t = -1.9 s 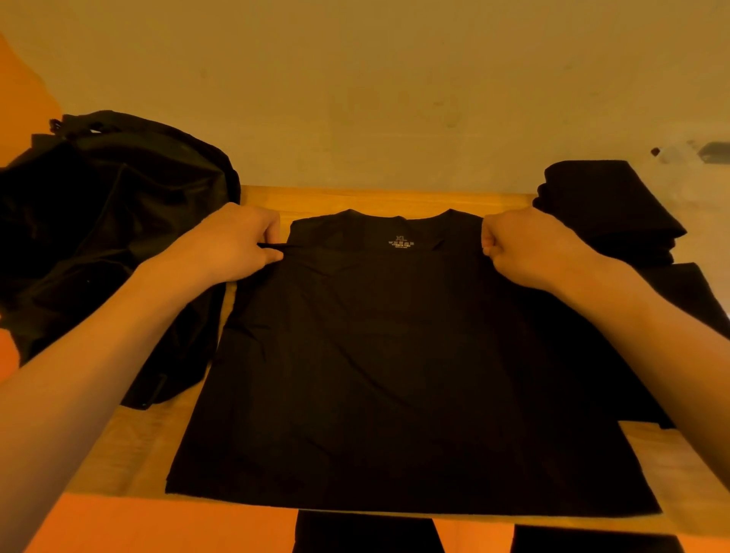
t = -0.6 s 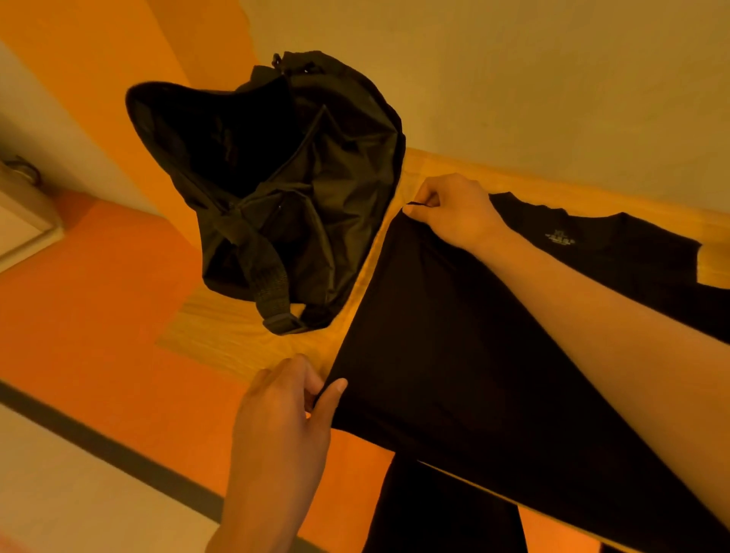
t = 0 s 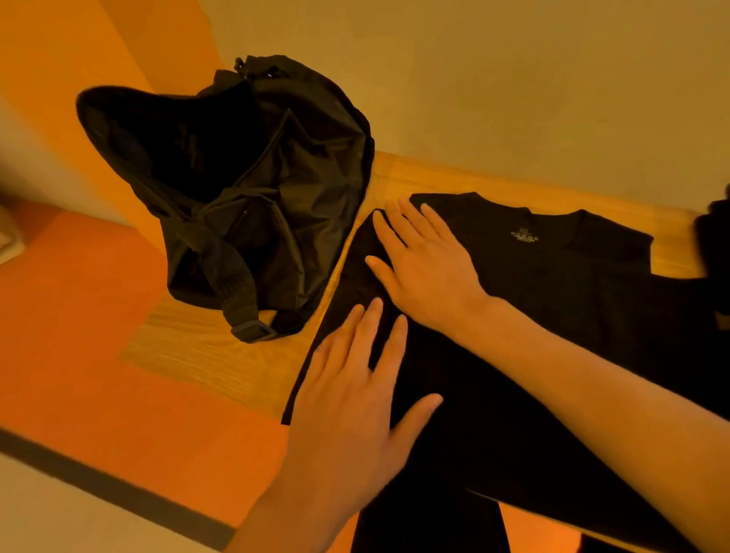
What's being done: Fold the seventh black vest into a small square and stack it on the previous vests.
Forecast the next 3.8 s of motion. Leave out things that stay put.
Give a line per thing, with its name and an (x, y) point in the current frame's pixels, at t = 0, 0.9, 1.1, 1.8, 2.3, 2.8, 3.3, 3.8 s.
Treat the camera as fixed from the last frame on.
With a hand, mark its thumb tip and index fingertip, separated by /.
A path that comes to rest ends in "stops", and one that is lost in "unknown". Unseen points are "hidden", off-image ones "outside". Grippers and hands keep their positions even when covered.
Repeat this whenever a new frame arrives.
black vest: (490, 365) (508, 357) (515, 358) (526, 369) (532, 370) (565, 383) (523, 373) (505, 370)
left hand: (433, 383)/(397, 319) (468, 302)/(438, 243) (457, 298)/(419, 239) (692, 289)/(673, 273) (685, 269)/(674, 273) (554, 376)/(531, 309) (419, 405)/(387, 332) (460, 443)/(431, 360)
right hand: (371, 255)/(382, 214) (618, 382)/(628, 333) (647, 400)/(666, 338) (631, 456)/(639, 398) (636, 483)/(635, 410) (669, 460)/(620, 374) (615, 429)/(621, 352) (440, 275)/(439, 228)

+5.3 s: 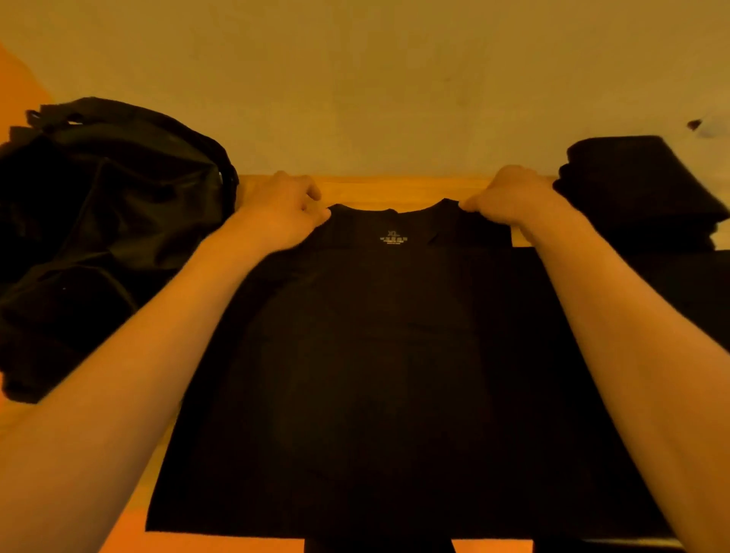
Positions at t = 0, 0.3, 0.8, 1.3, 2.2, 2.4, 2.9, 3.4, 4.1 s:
left hand: (327, 212)/(317, 202) (325, 220)/(315, 216) (334, 205)/(318, 207) (319, 236)/(310, 227) (336, 315)/(312, 263) (348, 352)/(328, 288) (274, 303)/(234, 252) (335, 294)/(306, 233) (354, 322)/(333, 255)
right hand: (458, 202)/(491, 196) (460, 208)/(476, 202) (467, 192)/(470, 193) (482, 226)/(487, 223) (404, 251)/(418, 213) (423, 273)/(434, 224) (267, 287)/(265, 241) (427, 268)/(445, 224) (463, 287)/(487, 239)

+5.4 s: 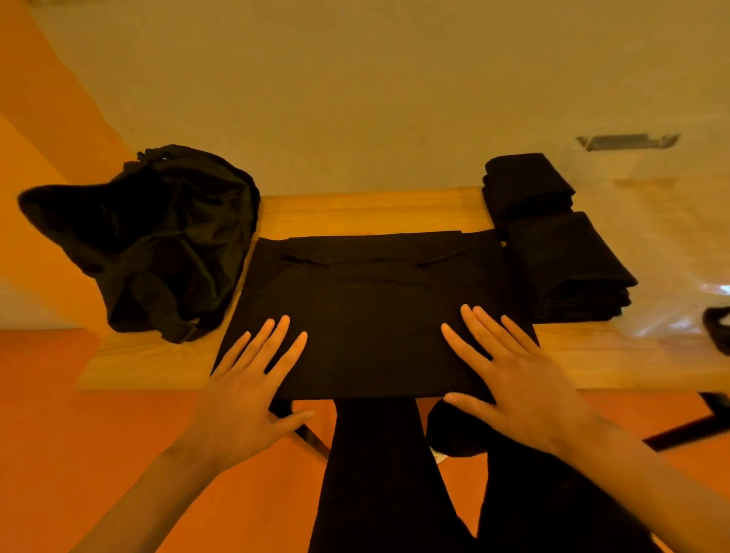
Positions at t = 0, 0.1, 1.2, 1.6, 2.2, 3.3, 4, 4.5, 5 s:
black vest: (379, 314) (379, 315) (371, 335) (372, 339) (365, 331) (369, 300) (373, 298) (375, 310) (370, 307)
left hand: (314, 405)/(302, 333) (291, 395)/(288, 340) (190, 399)/(210, 378) unknown
right hand: (446, 385)/(444, 323) (464, 390)/(460, 334) (550, 402)/(531, 378) (555, 411)/(542, 394) (570, 332)/(558, 316) (508, 238)/(516, 234) (438, 256)/(442, 238) (398, 312)/(408, 268) (374, 302)/(384, 263)

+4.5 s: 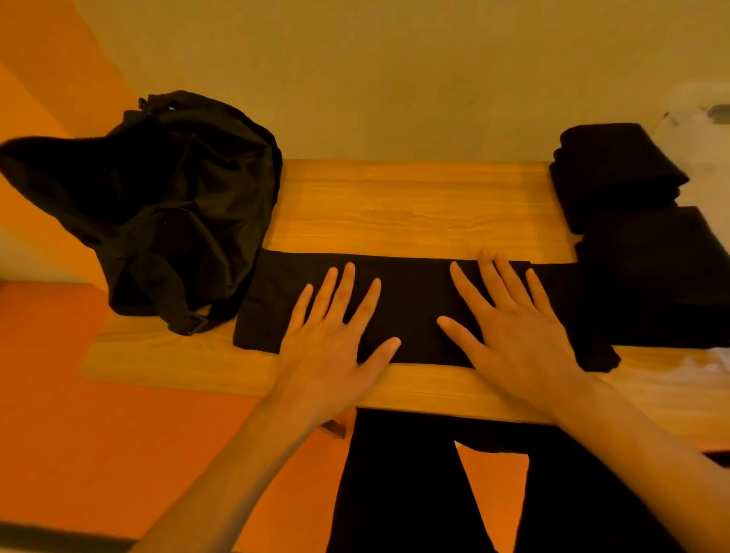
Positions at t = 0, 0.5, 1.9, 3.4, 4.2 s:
black vest: (416, 310) (409, 304) (425, 323) (422, 317) (434, 324)
left hand: (395, 336)/(377, 275) (403, 311)/(384, 258) (570, 326)/(567, 274) (560, 346)/(578, 298) (411, 343)/(389, 282)
right hand: (445, 316)/(457, 260) (415, 300)/(427, 251) (594, 407)/(603, 356) (566, 403)/(576, 346) (468, 323)/(474, 264)

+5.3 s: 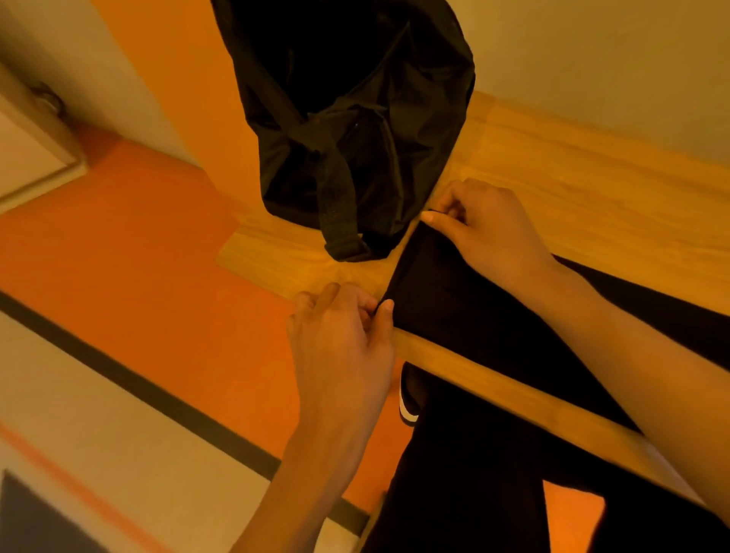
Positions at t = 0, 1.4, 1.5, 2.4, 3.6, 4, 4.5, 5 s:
black vest: (559, 336) (615, 345) (611, 344) (647, 354) (663, 335) (679, 331) outside (723, 347)
left hand: (390, 295)/(381, 313) (607, 330)/(563, 240) (613, 350)/(565, 257) (593, 306)/(563, 221) (676, 294)/(666, 218) (716, 299)/outside outside (557, 446)/(622, 431)
right hand: (421, 214)/(434, 218) (657, 352)/(687, 285) (649, 365)/(670, 300) outside outside (692, 409)/(712, 328) outside outside

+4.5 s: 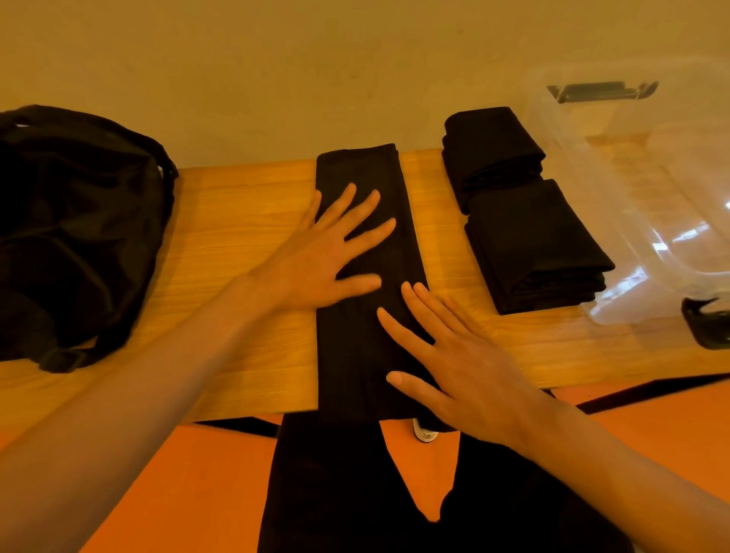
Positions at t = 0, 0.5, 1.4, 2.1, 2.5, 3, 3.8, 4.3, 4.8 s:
black vest: (371, 274) (372, 287) (365, 282) (365, 243) (366, 240) (364, 239) (362, 248) (356, 246) (346, 239)
left hand: (383, 276)/(393, 220) (322, 417)/(346, 379) (316, 377)/(325, 364) (319, 243)/(317, 243) (333, 247)/(320, 234) (334, 260)/(316, 240) (330, 311)/(311, 279) (323, 303)/(305, 294) (319, 282)/(311, 264)
right hand: (392, 374)/(380, 306) (444, 399)/(421, 354) (440, 357)/(431, 349) (409, 231)/(421, 265) (404, 232)/(418, 257) (400, 230)/(410, 240) (313, 251)/(311, 242) (309, 247)/(306, 243) (343, 225)/(341, 205)

